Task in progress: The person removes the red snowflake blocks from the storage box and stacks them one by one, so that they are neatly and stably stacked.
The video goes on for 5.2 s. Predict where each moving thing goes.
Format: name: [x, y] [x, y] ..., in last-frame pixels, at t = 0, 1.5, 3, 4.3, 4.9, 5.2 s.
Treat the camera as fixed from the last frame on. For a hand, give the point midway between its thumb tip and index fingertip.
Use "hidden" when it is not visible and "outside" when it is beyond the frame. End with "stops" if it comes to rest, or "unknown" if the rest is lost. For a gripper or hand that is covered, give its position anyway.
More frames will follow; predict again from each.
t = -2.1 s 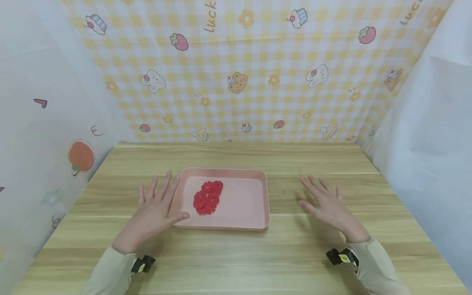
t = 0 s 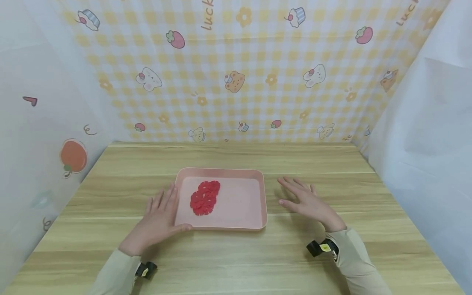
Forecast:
red snowflake block: [205, 188] [205, 188] [205, 188] [205, 185] [214, 178] [221, 175]
right hand: [277, 190] [244, 180] [206, 185] [200, 183] [210, 177] [217, 173]

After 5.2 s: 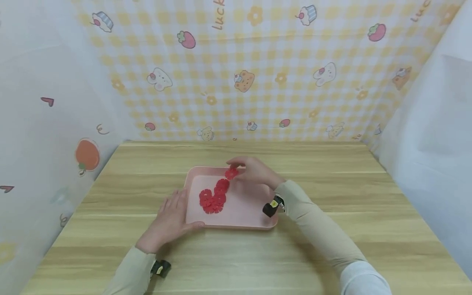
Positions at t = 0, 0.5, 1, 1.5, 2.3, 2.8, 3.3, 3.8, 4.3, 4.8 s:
red snowflake block: [232, 174] [252, 171] [275, 174] [289, 183] [291, 188] stops
right hand: [227, 172] [248, 169] [272, 172] [287, 182] [288, 188] [288, 186] [283, 178] [265, 171] [238, 171] [213, 179]

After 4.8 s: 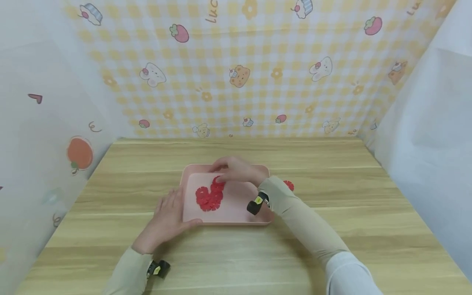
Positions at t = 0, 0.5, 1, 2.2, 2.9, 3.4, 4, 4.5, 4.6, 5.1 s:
red snowflake block: [203, 193] [203, 193] [202, 193] [208, 181] [234, 171] [257, 168] [281, 176] [288, 184] stops
right hand: [209, 177] [196, 188] [194, 191] [202, 179] [230, 169] [254, 165] [278, 174] [284, 182] stops

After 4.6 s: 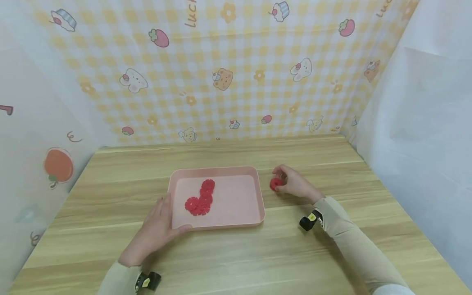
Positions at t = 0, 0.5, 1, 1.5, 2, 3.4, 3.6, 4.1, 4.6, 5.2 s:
red snowflake block: [192, 203] [192, 203] [192, 203] [192, 203] [192, 203] [192, 203] [192, 203] [190, 204] [192, 200] [201, 191]
right hand: [272, 182] [272, 182] [268, 180] [256, 174] [234, 173] [188, 201] [187, 203] [188, 206] [190, 202] [201, 190]

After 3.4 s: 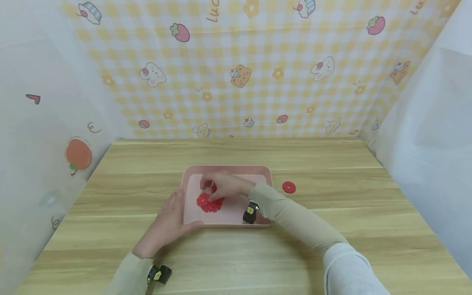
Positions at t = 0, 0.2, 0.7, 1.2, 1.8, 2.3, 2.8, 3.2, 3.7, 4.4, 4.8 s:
red snowflake block: [204, 200] [204, 200] [203, 200] [205, 196] [214, 188] [231, 181] [251, 177] [272, 176] [288, 181] [290, 185] [290, 185]
right hand: [201, 197] [200, 199] [201, 202] [203, 198] [215, 188] [232, 182] [253, 177] [274, 177] [290, 183] stops

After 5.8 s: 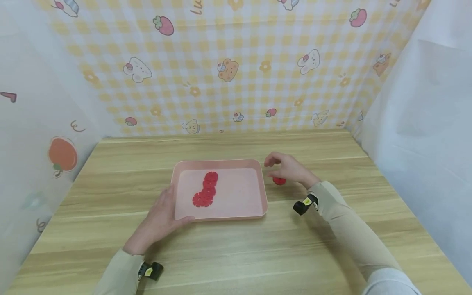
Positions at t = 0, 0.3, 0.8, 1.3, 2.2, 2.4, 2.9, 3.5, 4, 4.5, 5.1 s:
red snowflake block: [199, 200] [199, 200] [199, 200] [199, 200] [199, 200] [199, 200] [199, 199] [199, 197] [205, 189] [221, 183] [248, 177]
right hand: [264, 170] [256, 167] [237, 167] [215, 174] [195, 200] [194, 202] [193, 204] [193, 198] [201, 190] [216, 184] [243, 176]

